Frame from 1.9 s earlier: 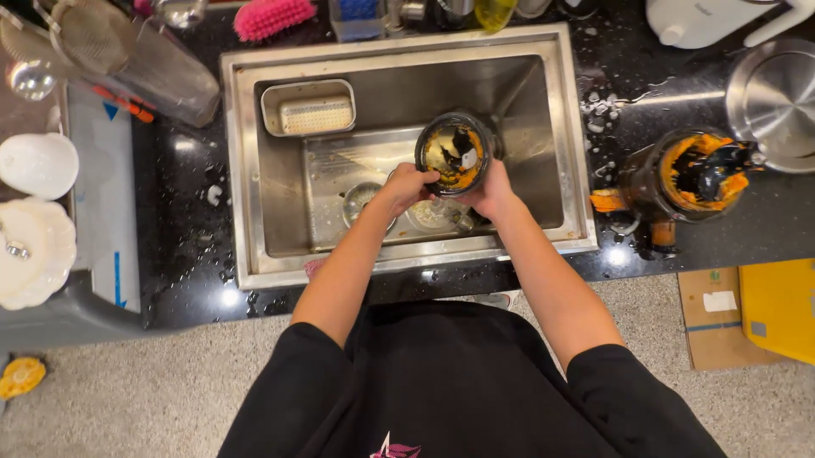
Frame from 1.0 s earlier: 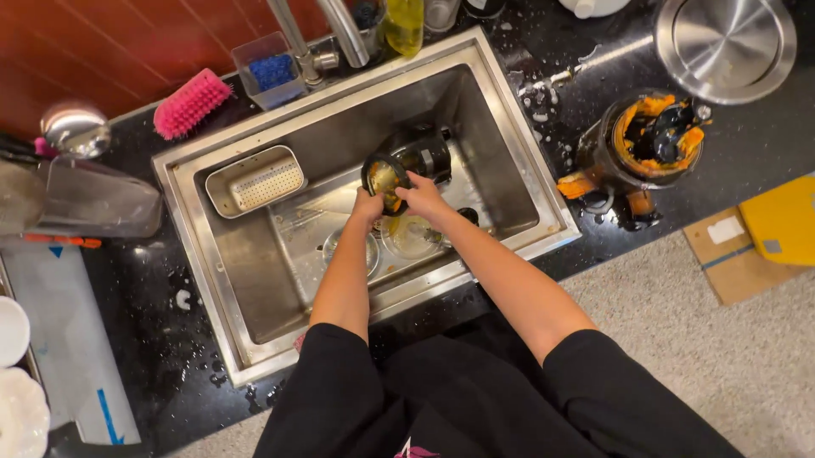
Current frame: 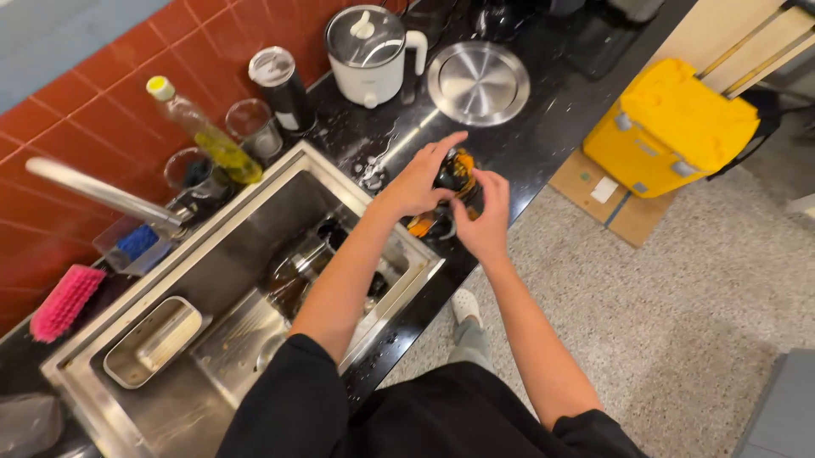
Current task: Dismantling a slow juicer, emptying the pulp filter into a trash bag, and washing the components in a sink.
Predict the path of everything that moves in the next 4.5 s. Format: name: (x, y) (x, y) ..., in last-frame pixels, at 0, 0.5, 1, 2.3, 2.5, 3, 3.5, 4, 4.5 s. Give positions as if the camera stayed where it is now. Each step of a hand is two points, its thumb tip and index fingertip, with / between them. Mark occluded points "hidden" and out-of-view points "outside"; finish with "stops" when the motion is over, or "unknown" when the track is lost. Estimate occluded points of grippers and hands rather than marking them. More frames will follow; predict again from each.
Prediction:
black juicer auger: (453, 170) (445, 173) (446, 171) (338, 215) (279, 272) (186, 378) (232, 372) (255, 351) (263, 346)
pulp-covered orange juicer strainer: (461, 176) (451, 180) (452, 179) (364, 218) (310, 266) (223, 356) (272, 345) (298, 320) (308, 319)
black ring-shaped wiper frame: hidden hidden hidden (376, 230) (315, 285) (312, 340) (233, 432) stops
left hand: (453, 199)/(464, 136) (446, 193)/(449, 148) (448, 190)/(449, 147) (364, 237)/(316, 195) (304, 281)/(247, 260) (209, 366)/(142, 384) (247, 363)/(193, 382) (263, 341)/(219, 361) (272, 343)/(227, 360)
right hand: (458, 200)/(474, 174) (445, 201)/(473, 163) (450, 202)/(474, 159) (348, 266)/(367, 174) (311, 323)/(296, 230) (313, 360)/(281, 305) (272, 331)/(250, 340) (300, 326)/(282, 308) (310, 312)/(291, 308)

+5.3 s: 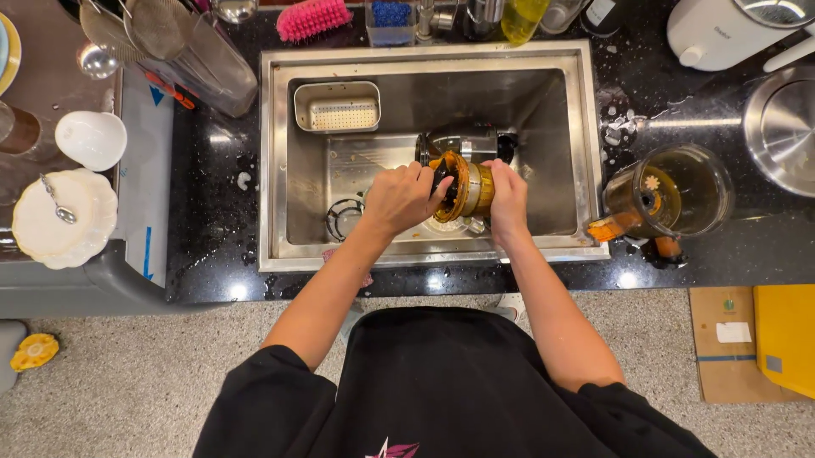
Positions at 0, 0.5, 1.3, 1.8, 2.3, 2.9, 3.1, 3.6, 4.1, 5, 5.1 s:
black juicer auger: (439, 186) (426, 170) (378, 187) (378, 184) (373, 205) (357, 184) (358, 193) stops
pulp-covered orange juicer strainer: (467, 187) (505, 179) (494, 191) (457, 182) (427, 209) (387, 186) (383, 176) (380, 160) stops
transparent juicer bowl with spouts: (667, 195) (667, 195) (667, 195) (667, 195) (667, 195) (667, 195) (667, 195) (667, 195) (667, 195) (610, 195) (589, 186)
left hand: (449, 180)/(421, 187) (397, 155)/(382, 178) (340, 171)/(337, 201) (342, 172)/(338, 208) (366, 184)/(355, 184) (347, 175)/(346, 180) (348, 181)/(346, 184) (350, 183)/(347, 181) (561, 212)/(552, 211) (559, 228)/(570, 203) (545, 216)/(551, 189)
right hand: (498, 163)/(481, 169) (539, 150)/(525, 154) (517, 161)/(486, 158) (487, 159)/(465, 164) (419, 192)/(430, 171) (384, 168)/(410, 167) (376, 169)/(402, 153) (379, 168)/(382, 155) (561, 215)/(561, 206) (641, 231)/(699, 191) (617, 224)/(682, 178)

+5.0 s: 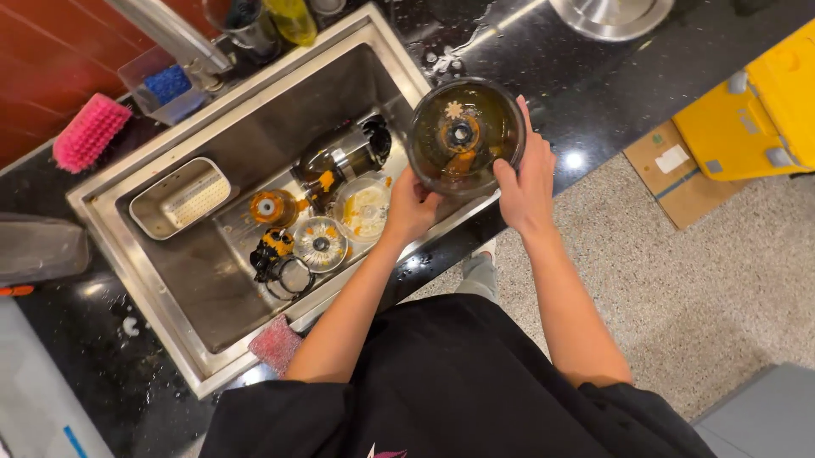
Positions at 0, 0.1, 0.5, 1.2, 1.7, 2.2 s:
transparent juicer bowl with spouts: (466, 137) (441, 143) (387, 137) (326, 189) (316, 228) (320, 239)
left hand: (445, 190)/(440, 163) (424, 189)/(414, 163) (350, 204)/(342, 194) (300, 230)/(282, 213) (292, 229)/(293, 248) (302, 259)/(293, 258)
right hand: (498, 165)/(523, 102) (471, 174)/(497, 104) (416, 170)/(408, 153) (357, 195)/(341, 176) (368, 213)/(368, 204) (376, 216)/(377, 210)

